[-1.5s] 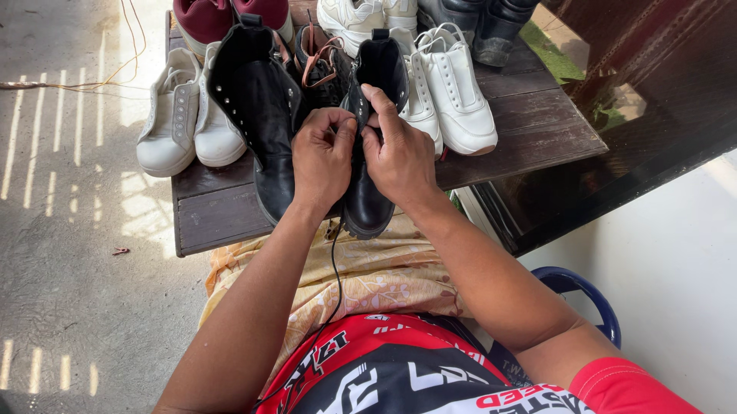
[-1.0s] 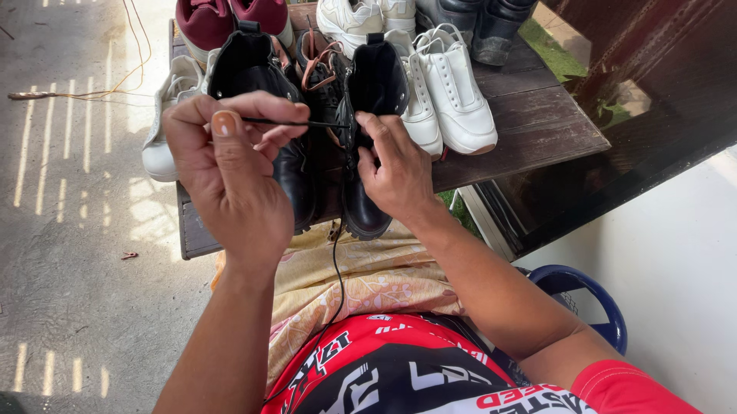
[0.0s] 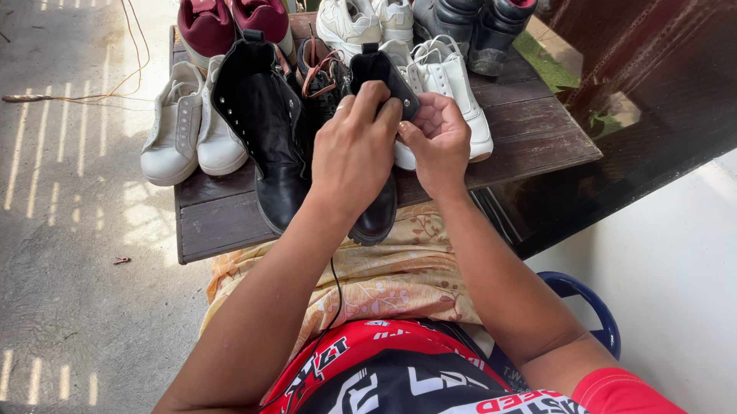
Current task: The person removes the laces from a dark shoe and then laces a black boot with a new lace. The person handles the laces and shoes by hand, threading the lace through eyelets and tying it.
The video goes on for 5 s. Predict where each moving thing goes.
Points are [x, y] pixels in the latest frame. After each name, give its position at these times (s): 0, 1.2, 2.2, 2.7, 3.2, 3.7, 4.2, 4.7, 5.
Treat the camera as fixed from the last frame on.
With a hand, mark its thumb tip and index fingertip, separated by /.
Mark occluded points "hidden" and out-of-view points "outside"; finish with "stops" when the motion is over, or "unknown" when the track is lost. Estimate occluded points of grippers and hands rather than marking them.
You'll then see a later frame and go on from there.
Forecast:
black shoelace: [335, 270] [431, 102] [373, 238] [335, 203] [342, 205] [351, 237] [348, 234] [370, 236] [369, 244]
left hand: [389, 125]/[389, 112] [366, 125]/[369, 116] [365, 260]/[362, 246] [320, 227]/[332, 235] [299, 209]/[312, 215] [314, 225]/[324, 232] [339, 228]/[324, 202] [360, 238]/[359, 236] [350, 204]/[348, 209]
right hand: [402, 123]/[420, 95] [526, 63]/[536, 50] [376, 220]/[372, 203] [421, 166]/[424, 154] [382, 213]/[368, 210] [367, 256]/[359, 222] [361, 245]/[356, 228] [373, 217]/[379, 211] [385, 179]/[386, 155]

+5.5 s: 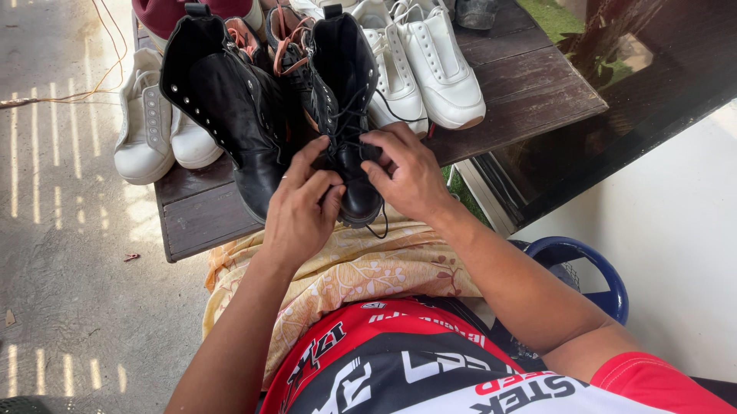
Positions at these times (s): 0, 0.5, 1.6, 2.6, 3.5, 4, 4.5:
black shoelace: [375, 230] [345, 147] [354, 141] [351, 117] [355, 118] [360, 120] [362, 125]
left hand: [339, 189]/[335, 182] [333, 158]/[332, 157] [339, 154]/[334, 151] [353, 141]/[342, 145] [354, 142]/[345, 144] [353, 151]/[341, 140] [360, 175]/[343, 135]
right hand: [368, 167]/[367, 141] [363, 167]/[362, 156] [361, 127]/[366, 121] [364, 137]/[366, 133] [364, 127]/[363, 131] [520, 57]/[508, 66] [376, 151]/[374, 130]

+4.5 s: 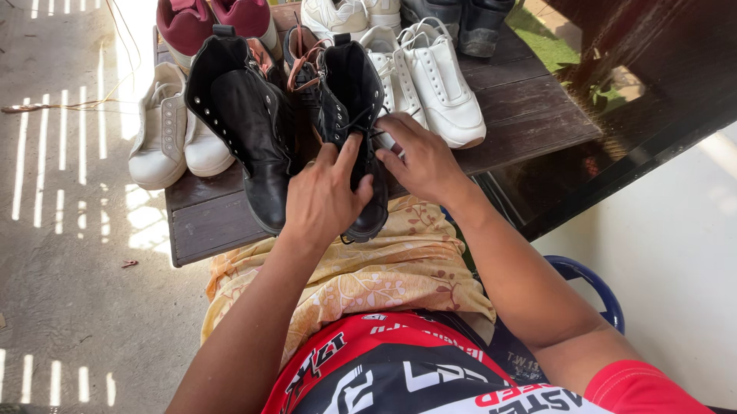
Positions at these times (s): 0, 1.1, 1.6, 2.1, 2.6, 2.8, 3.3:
black shoelace: [368, 129] [360, 153] [407, 112] [501, 174] [350, 144] [335, 138] [332, 137]
left hand: [365, 177]/[350, 138] [350, 261]/[347, 249] [356, 191]/[359, 164] [341, 152]/[318, 132] [336, 146]/[326, 137] [330, 144]/[325, 136] [326, 143]/[326, 138]
right hand: [381, 155]/[380, 134] [376, 163]/[385, 168] [588, 25]/[559, 60] outside [352, 150]/[357, 142] [344, 146]/[347, 139] [343, 145]/[337, 136]

